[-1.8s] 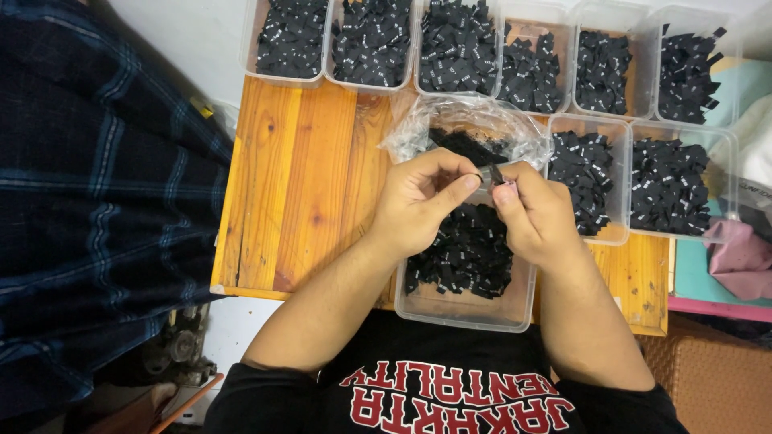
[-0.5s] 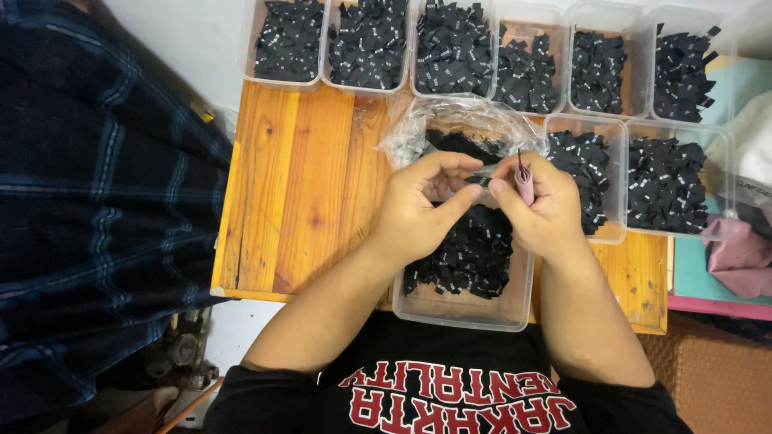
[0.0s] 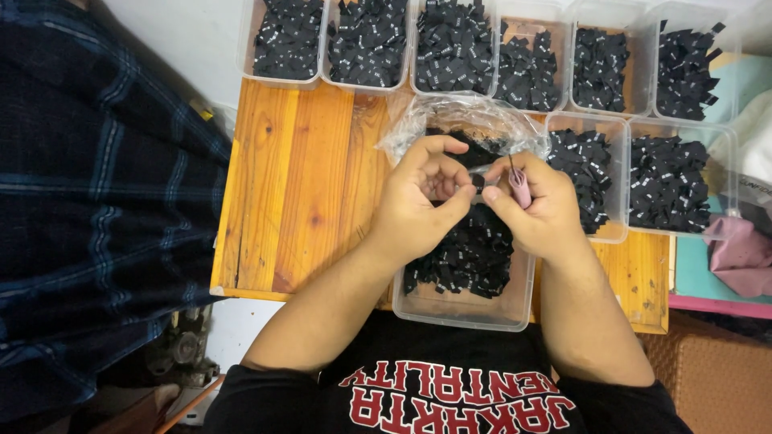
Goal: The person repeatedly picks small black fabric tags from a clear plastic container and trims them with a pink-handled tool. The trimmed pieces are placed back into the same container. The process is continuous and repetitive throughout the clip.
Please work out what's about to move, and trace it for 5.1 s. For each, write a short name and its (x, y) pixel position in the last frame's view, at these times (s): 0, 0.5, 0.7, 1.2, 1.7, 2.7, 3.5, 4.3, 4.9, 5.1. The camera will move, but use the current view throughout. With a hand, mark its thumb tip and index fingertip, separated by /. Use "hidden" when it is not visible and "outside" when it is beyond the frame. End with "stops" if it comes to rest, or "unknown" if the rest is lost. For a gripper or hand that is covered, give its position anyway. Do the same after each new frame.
pink-handled thread snips: (519, 184) (528, 181) (528, 181) (530, 183) (523, 178) (490, 184) (489, 186) (493, 185) (500, 180) (500, 179)
small black fabric tag: (479, 189) (484, 181) (484, 180) (487, 182) (478, 170) (455, 157) (460, 163) (460, 163) (452, 152) (457, 158)
left hand: (474, 186)/(465, 147) (487, 189)/(487, 172) (483, 186)/(482, 175) (484, 185)/(484, 181) (478, 172)/(481, 164) (451, 154)/(456, 155) (459, 161)/(464, 159) (459, 161)/(463, 159) (452, 160)/(459, 137) (452, 162)/(447, 140)
right hand: (486, 187)/(490, 180) (490, 179)/(491, 175) (493, 178)/(492, 173) (490, 181)/(492, 177) (493, 176)/(491, 168) (482, 185)/(478, 179) (479, 183)/(472, 185) (485, 178)/(472, 183) (490, 181)/(504, 157) (493, 178)/(498, 155)

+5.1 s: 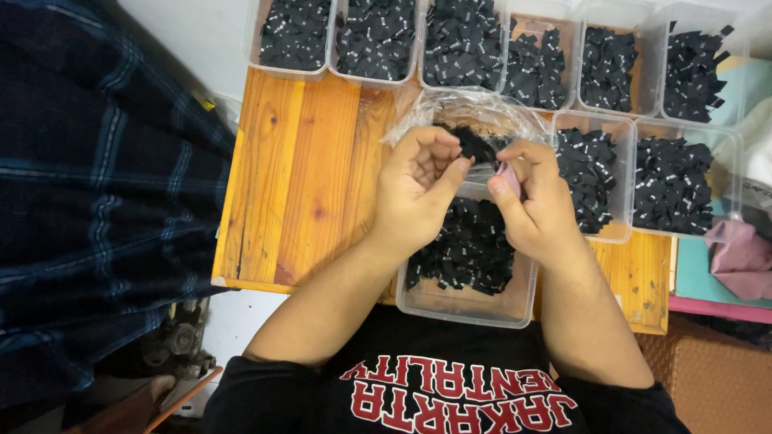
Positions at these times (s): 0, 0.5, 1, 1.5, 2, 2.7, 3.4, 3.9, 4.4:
pink-handled thread snips: (508, 177) (511, 176) (506, 183) (500, 186) (513, 183) (526, 180) (529, 182) (522, 194) (506, 208)
small black fabric tag: (466, 154) (471, 161) (458, 102) hidden hidden hidden hidden hidden hidden
left hand: (460, 158)/(456, 137) (473, 166)/(476, 148) (455, 108)/(464, 96) (454, 61)/(462, 44) (458, 92)/(466, 91) (456, 211)/(463, 211) (472, 218)/(486, 207) (477, 207)/(474, 195) (474, 206)/(474, 194)
right hand: (501, 176)/(506, 153) (505, 173)/(521, 115) (492, 187)/(514, 124) (482, 195)/(484, 152) (493, 189)/(500, 158) (507, 182)/(506, 154) (509, 185)/(511, 156) (487, 196)/(491, 172) (474, 206)/(484, 206)

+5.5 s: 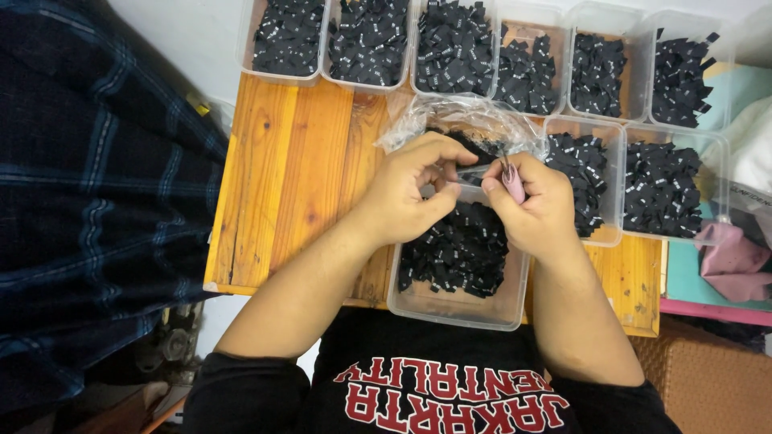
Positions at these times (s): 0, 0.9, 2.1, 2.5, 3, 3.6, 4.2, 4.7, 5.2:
small black fabric tag: (475, 182) (475, 173) (475, 181) (472, 180) (477, 179) (475, 180) (479, 178) (471, 164) (468, 158)
left hand: (462, 183)/(471, 161) (466, 178)/(468, 174) (469, 178)/(472, 154) (471, 181)/(473, 158) (471, 179)/(473, 171) (474, 186)/(473, 178) (478, 180)/(480, 176) (468, 164)/(477, 160) (463, 152)/(469, 150)
right hand: (488, 178)/(488, 177) (490, 177)/(491, 179) (479, 183)/(482, 175) (469, 189)/(476, 185) (473, 187)/(478, 181) (479, 179)/(482, 173) (482, 180)/(485, 174) (496, 176)/(489, 163) (488, 182)/(487, 163)

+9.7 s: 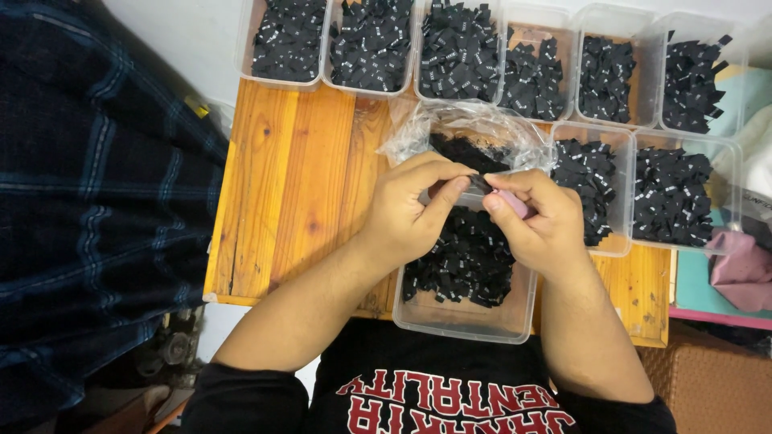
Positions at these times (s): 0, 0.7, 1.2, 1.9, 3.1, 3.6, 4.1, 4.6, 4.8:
pink-handled thread snips: (509, 200) (531, 196) (523, 209) (532, 210) (509, 206) stops
small black fabric tag: (470, 177) (455, 170) (484, 189) (496, 202) (476, 181) stops
left hand: (467, 173)/(478, 174) (451, 166)/(458, 162) (480, 188)/(477, 177) (491, 207)/(496, 189) (468, 180)/(475, 173) (472, 184)/(476, 181) stops
right hand: (490, 194)/(489, 177) (513, 194)/(520, 159) (482, 209)/(492, 179) (496, 204)/(500, 202) (496, 204)/(485, 188) (489, 205)/(481, 193) (488, 205)/(481, 192) stops

